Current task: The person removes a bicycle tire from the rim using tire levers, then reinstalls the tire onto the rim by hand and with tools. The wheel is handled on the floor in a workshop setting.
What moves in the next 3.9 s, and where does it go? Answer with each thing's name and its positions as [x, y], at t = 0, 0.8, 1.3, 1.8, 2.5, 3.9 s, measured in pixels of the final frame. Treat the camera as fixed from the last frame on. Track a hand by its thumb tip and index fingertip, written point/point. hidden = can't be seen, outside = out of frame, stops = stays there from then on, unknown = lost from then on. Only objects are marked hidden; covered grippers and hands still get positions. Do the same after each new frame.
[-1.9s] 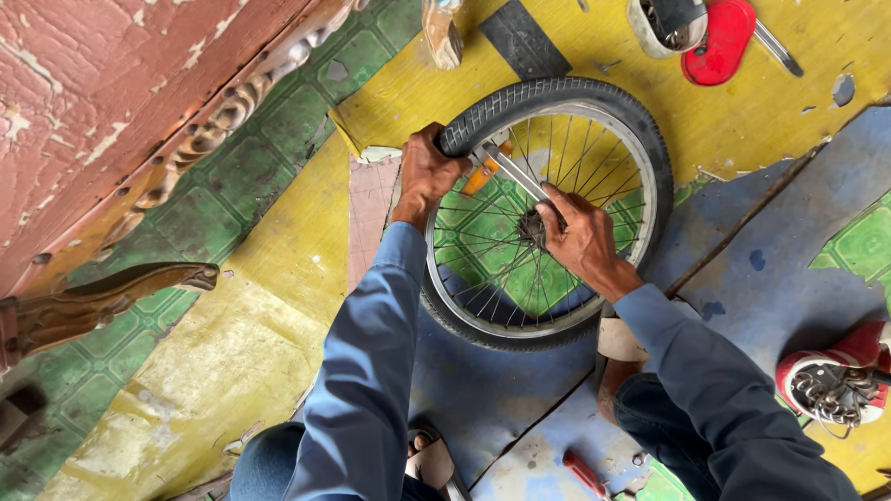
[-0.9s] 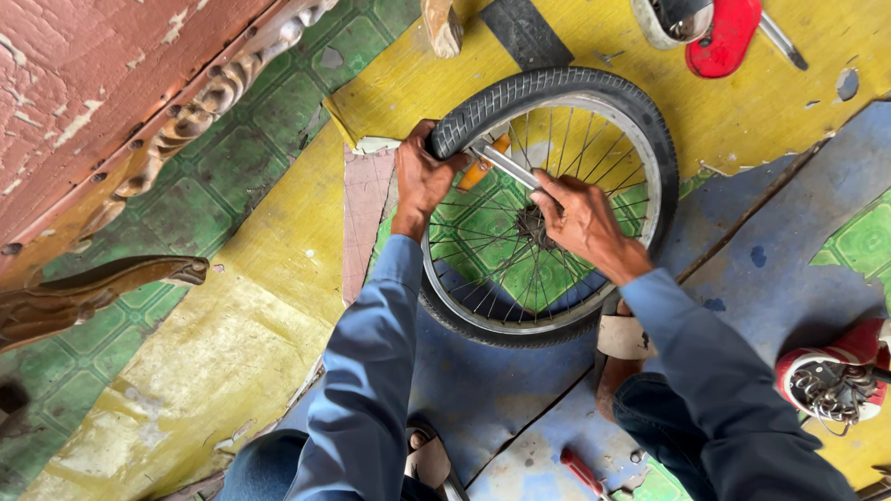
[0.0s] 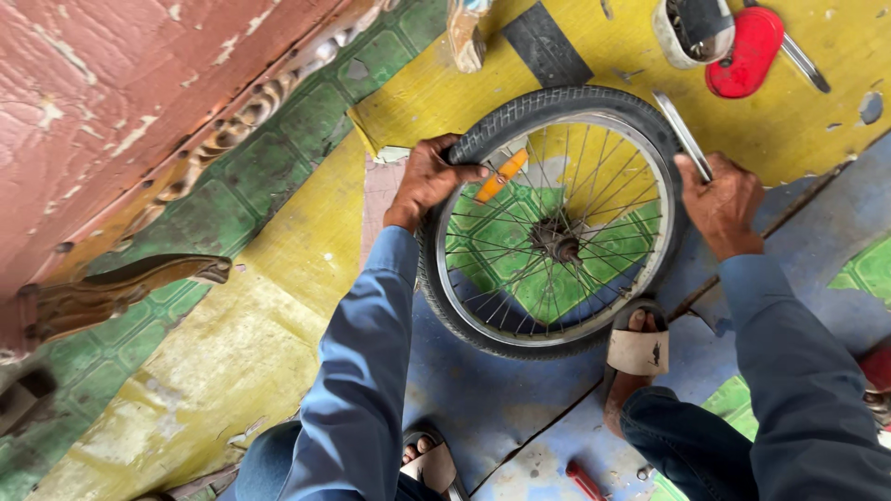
left hand: [486, 175]/[477, 148] [467, 194]/[463, 188] [461, 198]/[459, 194] [473, 183]/[448, 173] [465, 183]/[440, 173] [473, 176]/[453, 145]
right hand: [675, 158]/[697, 166] [487, 179]/[462, 154] [503, 178]/[458, 126] [515, 157]/[483, 123] [506, 158]/[484, 111] [524, 172]/[511, 139]

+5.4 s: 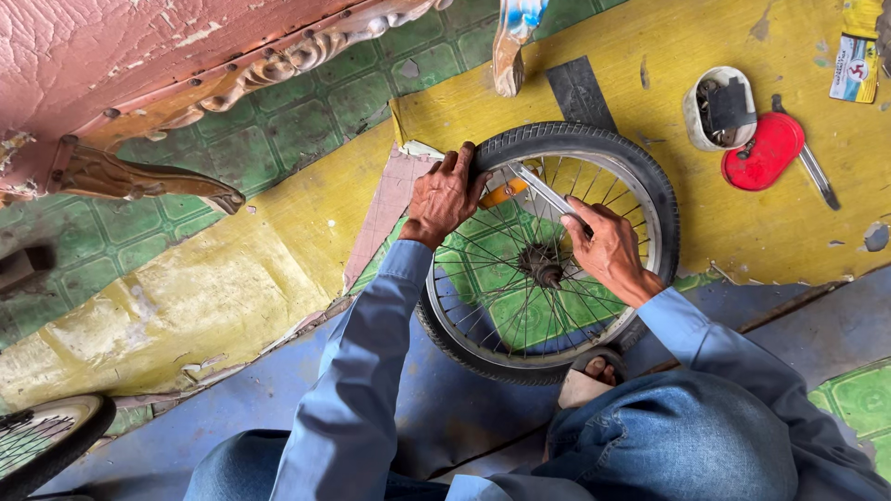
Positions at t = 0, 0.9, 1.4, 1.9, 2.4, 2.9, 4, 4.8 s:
metal tire lever: [551, 198] [536, 192] [531, 198] [544, 197] [550, 195] [543, 191] [546, 192] [536, 175]
left hand: [488, 177]/[470, 149] [472, 186]/[462, 151] [487, 178]/[465, 166] [474, 177]/[472, 176] [479, 177]/[473, 177] [489, 179]/[468, 172] [484, 192]/[475, 168] [480, 189]/[476, 173]
right hand: [565, 222]/[569, 199] [561, 219]/[563, 195] [554, 225]/[555, 200] [574, 221]/[571, 197] [575, 223]/[573, 195] [572, 222]/[571, 193] [577, 218]/[574, 191] [564, 183]/[567, 166]

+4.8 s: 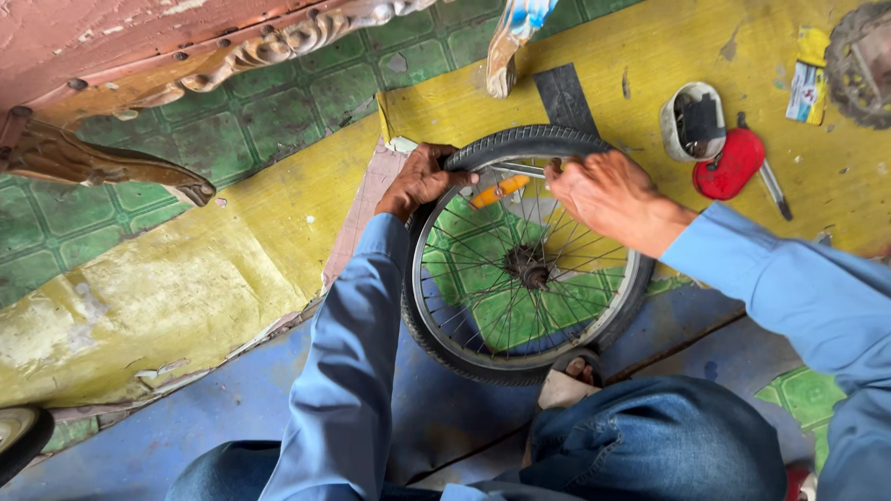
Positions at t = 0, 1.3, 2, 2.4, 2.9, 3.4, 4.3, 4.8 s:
bicycle wheel with black tire and orange reflector: [528, 259] [533, 259] [531, 267] [533, 262] [540, 230] [522, 199] [498, 226] [499, 220]
metal tire lever: [532, 173] [673, 195] hidden hidden hidden hidden [709, 242] [709, 242]
left hand: [474, 184]/[469, 168] [533, 157]/[498, 147] [529, 150]/[505, 152] [500, 184]/[481, 157] [458, 190]/[445, 180] [441, 164]/[418, 150] [442, 181]/[395, 156] [554, 227]/[550, 208]
right hand: [560, 182]/[563, 165] [678, 218]/[687, 200] [584, 162]/[579, 159] [607, 171]/[616, 147] [641, 195]/[650, 191] [636, 169]/[662, 145] [568, 288]/[572, 285] [615, 172]/[620, 171]

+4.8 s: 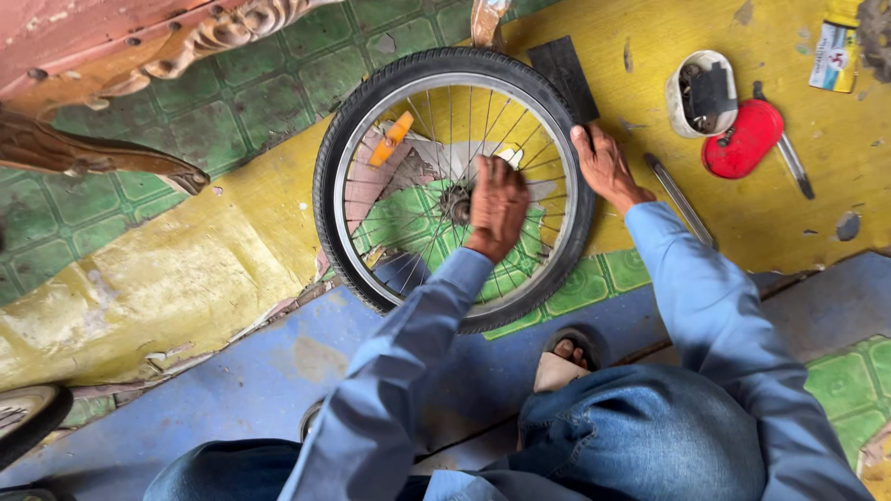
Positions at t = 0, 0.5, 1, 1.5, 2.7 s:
bicycle wheel with black tire and orange reflector: [455, 193] [438, 188] [433, 177] [436, 188] [438, 173]
left hand: [511, 196]/[505, 176] [518, 179]/[518, 166] [520, 186]/[517, 178] [516, 186]/[519, 179] [315, 210]/[322, 218]
right hand: [573, 128]/[581, 125] [574, 136]/[568, 142] [570, 160]/[570, 167] [514, 272]/[513, 268] [563, 125]/[582, 111]

